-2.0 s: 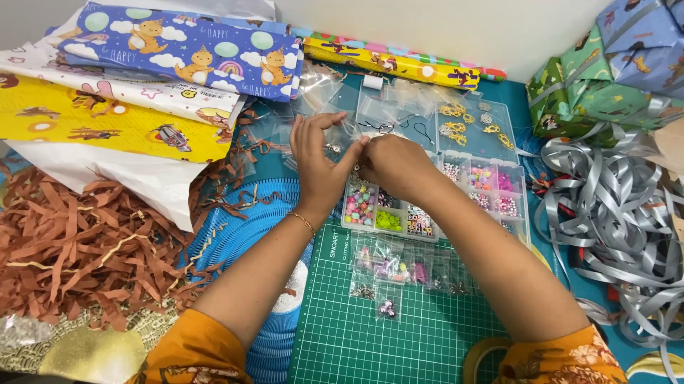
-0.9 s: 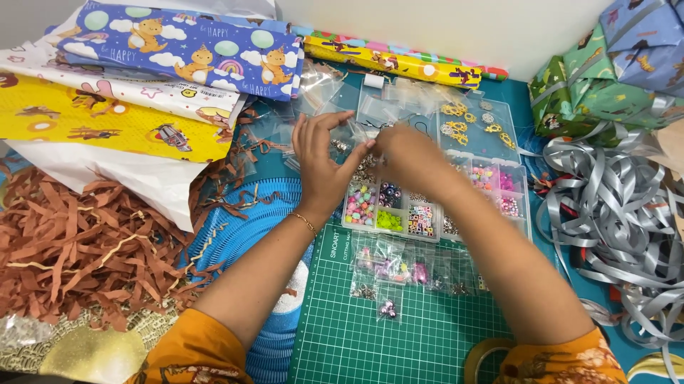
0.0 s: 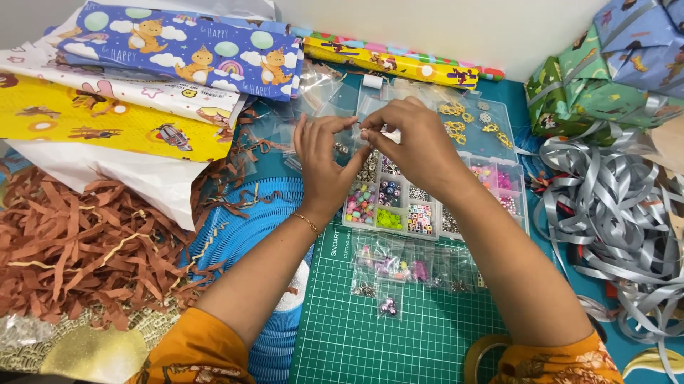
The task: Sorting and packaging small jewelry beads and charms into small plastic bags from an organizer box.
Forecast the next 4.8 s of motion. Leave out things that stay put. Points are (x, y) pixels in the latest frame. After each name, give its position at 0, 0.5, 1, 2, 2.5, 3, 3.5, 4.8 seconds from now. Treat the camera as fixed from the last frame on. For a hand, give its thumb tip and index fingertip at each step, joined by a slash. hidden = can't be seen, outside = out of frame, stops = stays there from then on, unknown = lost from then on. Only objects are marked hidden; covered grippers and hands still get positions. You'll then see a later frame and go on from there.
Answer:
small clear bag of silver beads: (344, 143) (361, 151) (401, 194) (409, 307) stops
left hand: (374, 142)/(354, 125) (391, 152)/(372, 130) (450, 203)/(440, 206) outside/(428, 350) outside/(416, 325) outside/(425, 362) outside/(431, 362) (386, 269)/(391, 256)
right hand: (368, 135)/(365, 128) (381, 142)/(378, 137) (452, 207)/(448, 217) outside/(571, 366) outside outside/(574, 374) outside/(573, 376) (400, 125)/(399, 125)

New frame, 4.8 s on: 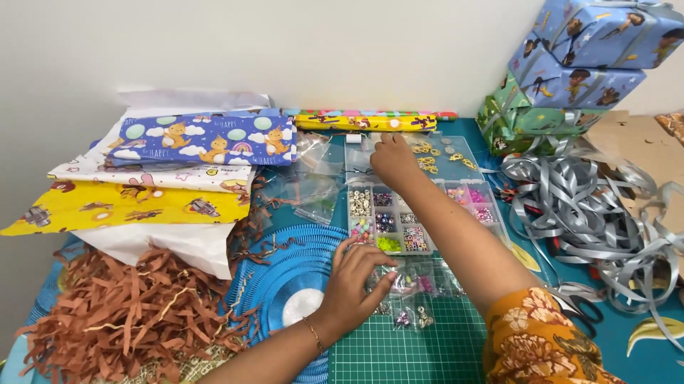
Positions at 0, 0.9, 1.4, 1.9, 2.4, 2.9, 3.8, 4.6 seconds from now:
small clear bag for pastel beads: hidden (412, 211) (400, 269) (403, 274) (406, 275) (407, 276) (403, 294) (403, 272)
left hand: (393, 274)/(395, 266) (388, 262)/(378, 232) (391, 270)/(390, 266) (391, 271)/(397, 267) (409, 285)/(399, 277) (390, 274)/(385, 282) (402, 295)/(392, 298) (407, 282)/(404, 259)
right hand: (384, 167)/(383, 167) (430, 226)/(423, 224) (415, 273)/(404, 263) (416, 267)/(406, 262) (406, 287)/(416, 283) (424, 275)/(434, 276) (409, 298)/(416, 297) (421, 273)/(418, 283)

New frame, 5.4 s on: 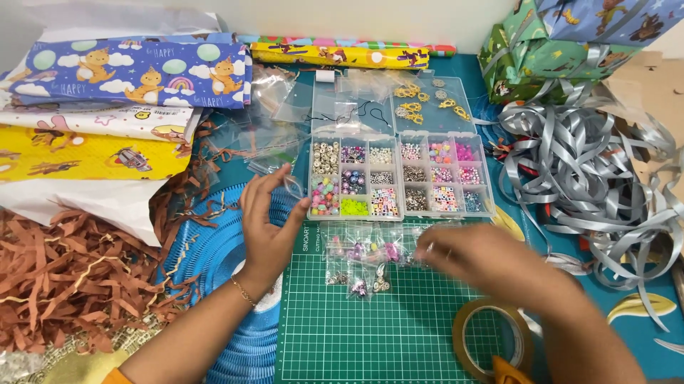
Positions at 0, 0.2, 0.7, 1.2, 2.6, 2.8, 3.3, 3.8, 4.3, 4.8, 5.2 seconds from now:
small clear bag for pastel beads: (291, 192) (319, 207) (288, 200) (289, 185) (295, 184) (292, 183) (293, 185) stops
left hand: (307, 203)/(289, 170) (336, 222)/(323, 193) (307, 196)/(298, 175) (305, 190)/(295, 162) (311, 194)/(298, 161) (308, 190)/(294, 160) (310, 192)/(297, 161) (309, 194)/(295, 160) (313, 197)/(300, 165) (311, 195)/(297, 162) (307, 194)/(293, 161)
right hand: (425, 260)/(420, 261) (376, 238)/(362, 217) (307, 197)/(307, 200) (331, 192)/(333, 180) (320, 169)/(315, 162) (333, 189)/(331, 183) (342, 193)/(337, 192) (323, 202)/(324, 193) (319, 176)/(316, 171) (325, 210)/(327, 201) (339, 203)/(334, 203)

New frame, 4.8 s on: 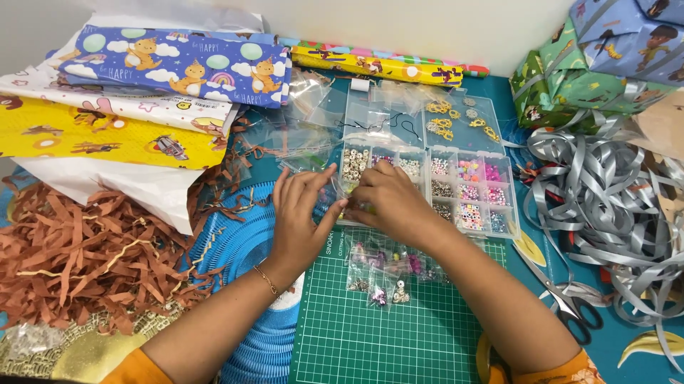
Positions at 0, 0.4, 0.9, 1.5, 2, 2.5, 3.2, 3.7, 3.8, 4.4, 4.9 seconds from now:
small clear bag for pastel beads: (331, 192) (328, 194) (330, 193) (332, 194) (328, 193) (327, 190) (339, 208) (379, 234) (396, 224) (413, 200) (420, 180)
left hand: (344, 201)/(335, 168) (340, 199)/(331, 166) (343, 201)/(334, 167) (345, 203)/(338, 171) (341, 200)/(333, 167) (340, 198)/(329, 165) (358, 217)/(347, 193) (357, 226)/(360, 210) (381, 254)/(374, 236) (384, 277)/(383, 272) (385, 284)/(378, 243)
right hand: (353, 217)/(356, 208) (369, 212)/(364, 212) (362, 221)/(362, 218) (348, 189)/(344, 182) (353, 221)/(351, 215) (349, 208)/(350, 207) (357, 205)/(352, 206) (395, 228)/(386, 223) (411, 221)/(402, 218) (434, 192)/(417, 191) (443, 162)/(426, 170)

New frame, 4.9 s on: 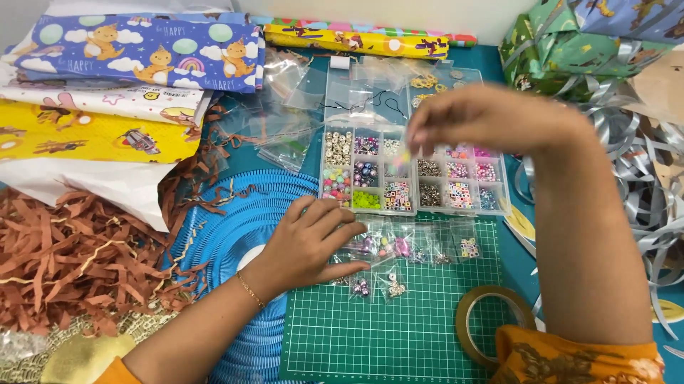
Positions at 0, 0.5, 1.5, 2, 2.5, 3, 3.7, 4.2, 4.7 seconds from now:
small clear bag for pastel beads: (400, 159) (375, 226) (350, 238) stops
small empty clear zip bag: hidden hidden hidden hidden hidden (365, 93) (425, 326) (370, 337) (368, 356)
left hand: (371, 268)/(361, 227) (347, 256)/(339, 242) (340, 246)/(332, 229) (357, 289)/(354, 293) (400, 360)/(395, 346) (388, 350)/(387, 343) (411, 363)/(391, 333) (363, 340)/(361, 337) (361, 361)/(355, 357)
right hand: (424, 139)/(407, 148) (380, 214)/(379, 214) (427, 206)/(433, 200) (384, 302)/(385, 275) (447, 99)/(448, 96) (368, 102)/(368, 94) (443, 332)/(434, 321) (376, 352)/(379, 321) (379, 368)/(366, 361)

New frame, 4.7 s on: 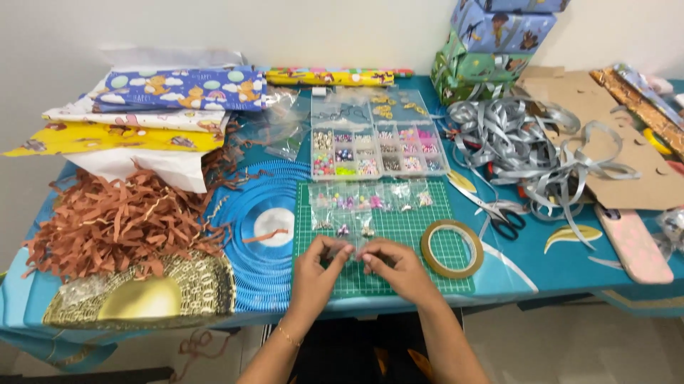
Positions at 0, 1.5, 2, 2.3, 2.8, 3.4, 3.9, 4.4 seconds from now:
left hand: (350, 249)/(347, 252) (365, 256)/(358, 250) (362, 253)/(365, 246) (357, 254)/(361, 248) (358, 252)/(358, 251) (358, 251)/(356, 253) (366, 258)/(367, 234) (366, 257)/(362, 233)
right hand: (365, 257)/(356, 258) (360, 259)/(362, 260) (362, 254)/(364, 257) (361, 256)/(363, 258) (361, 255)/(362, 257) (365, 252)/(365, 253) (365, 252)/(366, 254) (367, 253)/(372, 260)

